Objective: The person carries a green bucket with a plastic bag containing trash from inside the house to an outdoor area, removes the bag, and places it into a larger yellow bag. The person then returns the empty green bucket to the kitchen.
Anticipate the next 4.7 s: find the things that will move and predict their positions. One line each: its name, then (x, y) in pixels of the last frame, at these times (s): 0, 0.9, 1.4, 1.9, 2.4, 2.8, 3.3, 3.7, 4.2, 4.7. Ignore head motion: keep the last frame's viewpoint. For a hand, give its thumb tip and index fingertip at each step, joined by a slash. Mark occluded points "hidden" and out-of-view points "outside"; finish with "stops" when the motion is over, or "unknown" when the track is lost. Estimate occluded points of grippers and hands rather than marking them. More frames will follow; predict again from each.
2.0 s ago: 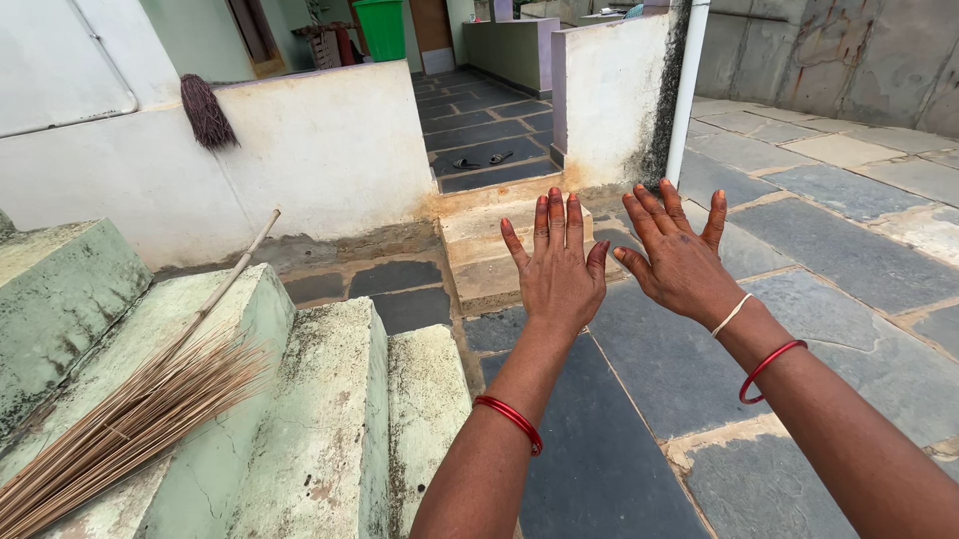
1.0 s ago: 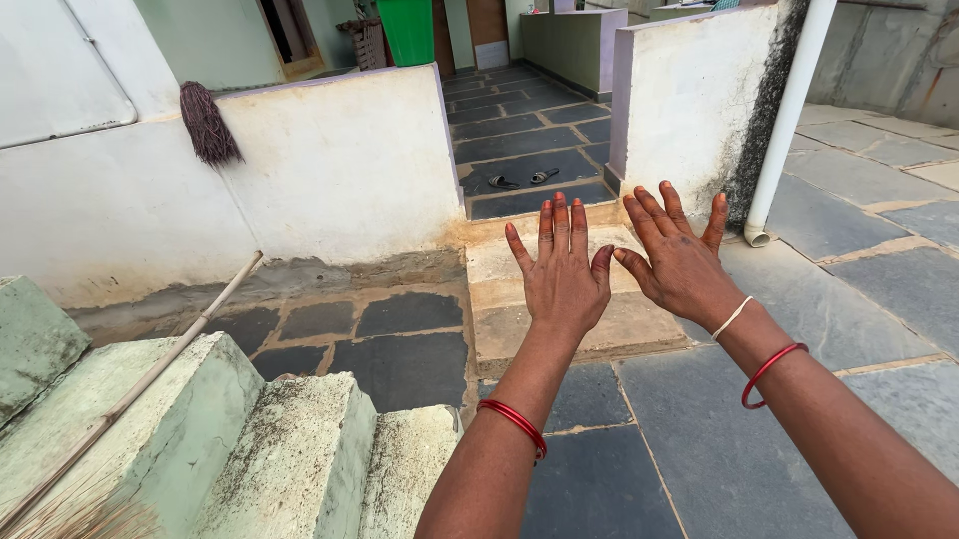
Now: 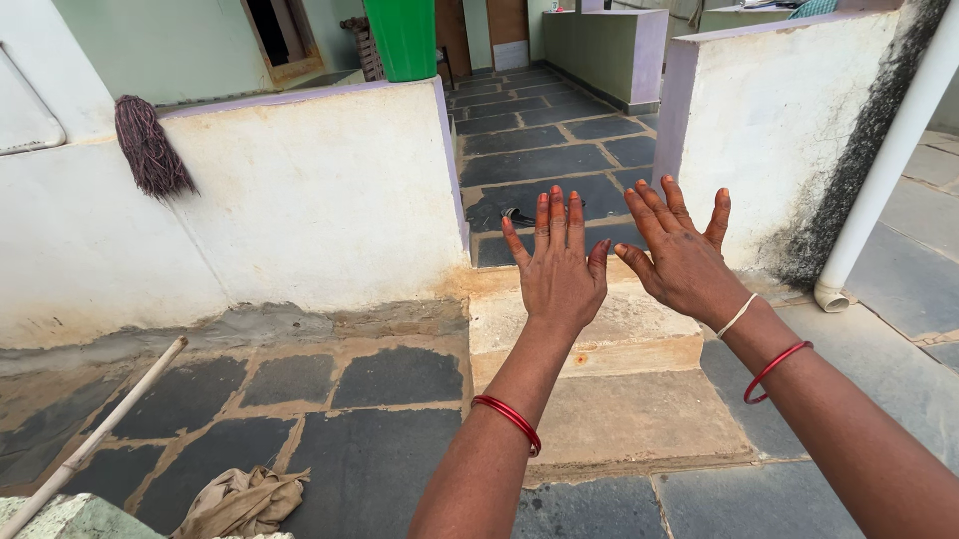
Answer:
left hand: (605, 239)/(571, 194) (568, 122)/(546, 96) (546, 97)/(528, 77) (545, 75)/(528, 58) (528, 48)/(512, 33) (500, 39)/(484, 22) (484, 35)/(469, 18) (496, 28)/(483, 13) outside outside
right hand: (620, 248)/(631, 196) (572, 135)/(580, 103) (555, 104)/(561, 79) (551, 82)/(554, 61) (534, 55)/(535, 37) (505, 43)/(507, 24) (487, 39)/(491, 23) (499, 33)/(503, 18) outside outside

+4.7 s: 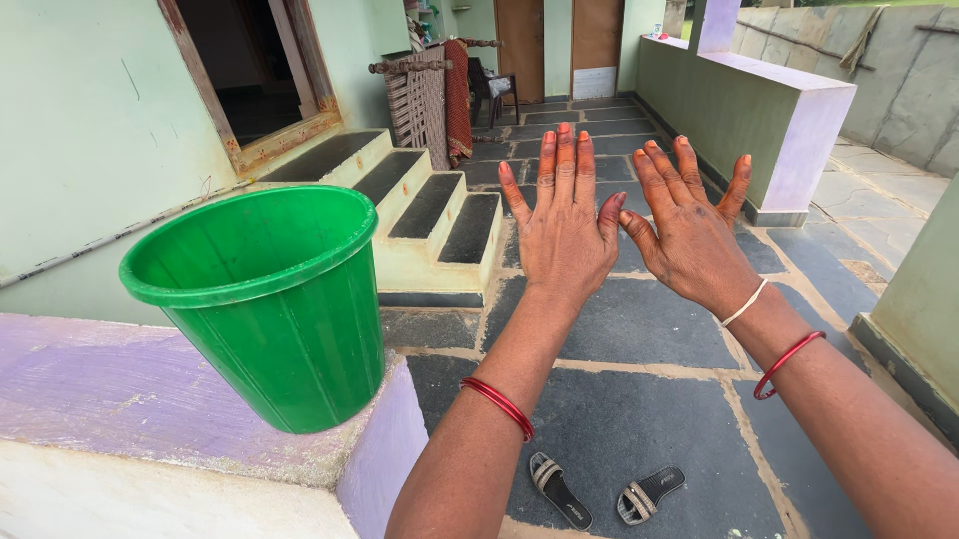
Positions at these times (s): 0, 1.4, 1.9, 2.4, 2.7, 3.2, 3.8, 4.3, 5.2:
left hand: (620, 194)/(581, 136) (593, 104)/(565, 64) (582, 26)/outside (482, 14)/outside (412, 23)/outside (402, 29)/outside (432, 54)/(381, 5) (407, 154)/(333, 120) (286, 283)/(233, 382)
right hand: (622, 217)/(638, 160) (601, 106)/(615, 67) (592, 28)/outside (493, 12)/outside (420, 27)/outside (412, 37)/outside (437, 61)/(407, 20) (406, 165)/(367, 117) (399, 298)/(333, 240)

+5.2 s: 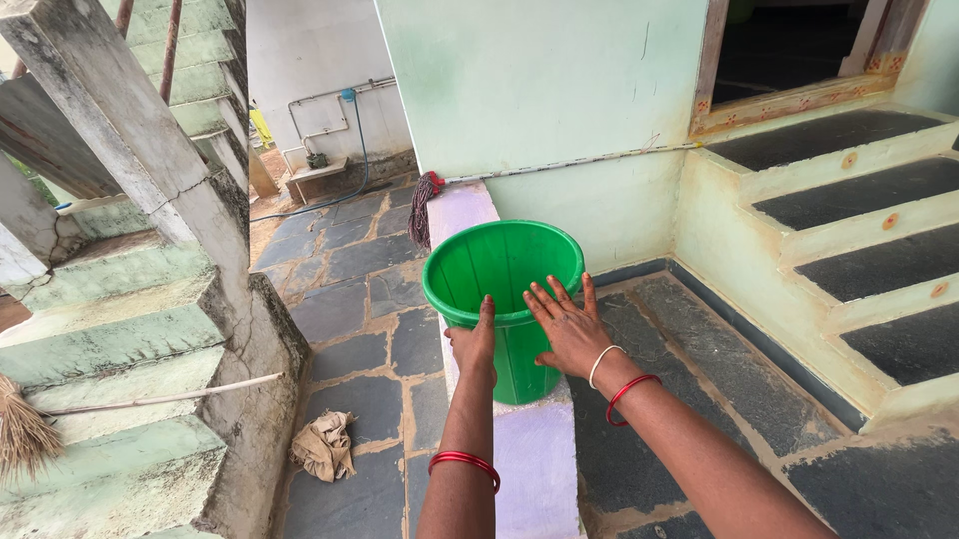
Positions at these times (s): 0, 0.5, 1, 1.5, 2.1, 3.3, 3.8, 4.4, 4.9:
green plastic bucket: (505, 299) (507, 298) (599, 261) (786, 223) outside outside outside outside outside
left hand: (491, 300)/(449, 327) (490, 313)/(491, 324) (563, 318)/(556, 305) (739, 304)/(720, 281) (901, 265)/(879, 240) outside outside outside outside
right hand: (538, 364)/(527, 294) (547, 360)/(529, 310) (603, 373)/(600, 339) (856, 279)/(912, 244) outside outside outside outside outside

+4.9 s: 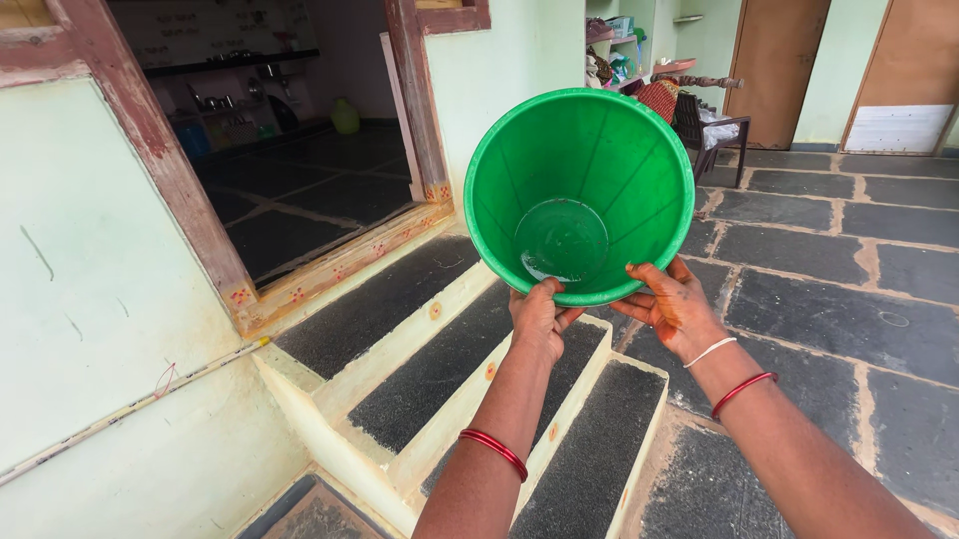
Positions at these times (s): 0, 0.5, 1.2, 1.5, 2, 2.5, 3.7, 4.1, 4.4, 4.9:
green plastic bucket: (578, 196) (580, 165) (587, 131) (564, 130) (525, 125) (496, 126) (460, 69) (443, 46) (416, 37) (377, 32)
left hand: (559, 284)/(540, 271) (564, 234)/(550, 228) (584, 193)/(568, 191) (563, 186)/(547, 184) (526, 173)/(512, 171) (498, 173)/(488, 174) (464, 110)/(454, 110) (447, 87)/(438, 89) (422, 77)/(411, 77) (383, 74)/(374, 75)
right hand: (631, 268)/(642, 250) (625, 219)/(634, 210) (634, 172)/(634, 167) (608, 167)/(607, 161) (564, 156)/(564, 152) (534, 155)/(535, 155) (495, 90)/(492, 94) (480, 64)/(478, 73) (454, 58)/(451, 66) (417, 57)/(415, 62)

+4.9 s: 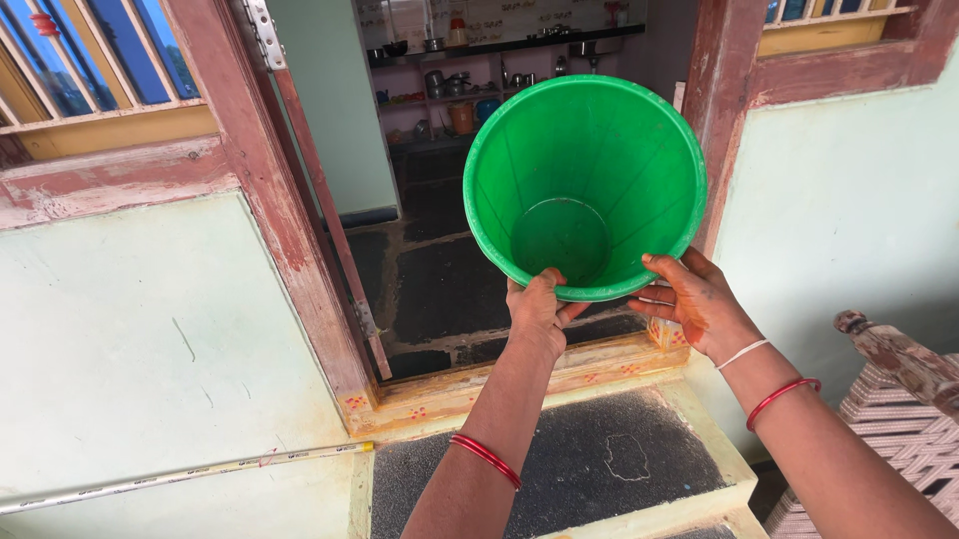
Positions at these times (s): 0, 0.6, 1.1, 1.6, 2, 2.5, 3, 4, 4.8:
green plastic bucket: (584, 187) (600, 157) (620, 65) (583, 44) (543, 47) (545, 48) (568, 3) outside outside
left hand: (559, 274)/(546, 264) (580, 231)/(570, 225) (603, 134)/(592, 131) (567, 114)/(557, 113) (524, 115)/(514, 114) (530, 114)/(520, 113) (556, 59)/(548, 61) (492, 12)/(485, 15) (501, 19)/(490, 22)
right hand: (646, 259)/(650, 248) (653, 215)/(655, 211) (677, 113)/(672, 116) (638, 93)/(636, 100) (596, 96)/(595, 99) (594, 94)/(596, 99) (614, 38)/(615, 46) outside/(552, 3) (548, 5)/(552, 10)

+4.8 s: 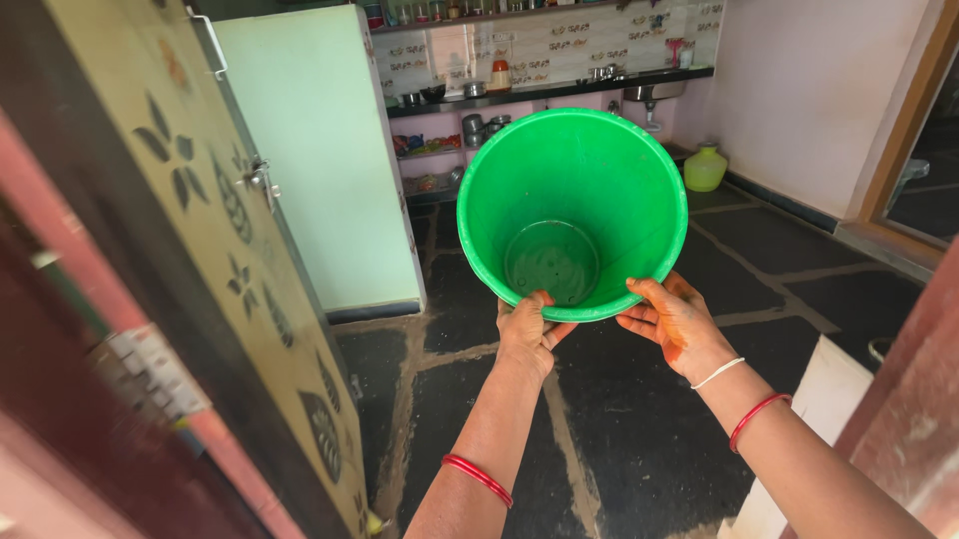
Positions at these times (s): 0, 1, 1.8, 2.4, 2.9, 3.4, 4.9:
green plastic bucket: (572, 214) (575, 100) (558, 82) (600, 84) (641, 46) (651, 43) (662, 55)
left hand: (550, 298)/(532, 280) (547, 168)/(538, 163) (525, 150)/(514, 145) (567, 136)/(559, 133) (609, 87)/(603, 91) (625, 104)/(625, 57) (652, 76)/(654, 69)
right hand: (632, 282)/(636, 274) (589, 206)/(603, 114) (593, 164)/(557, 150) (626, 144)/(595, 133) (661, 99)/(633, 89) (665, 94)/(643, 84) (673, 70)/(662, 67)

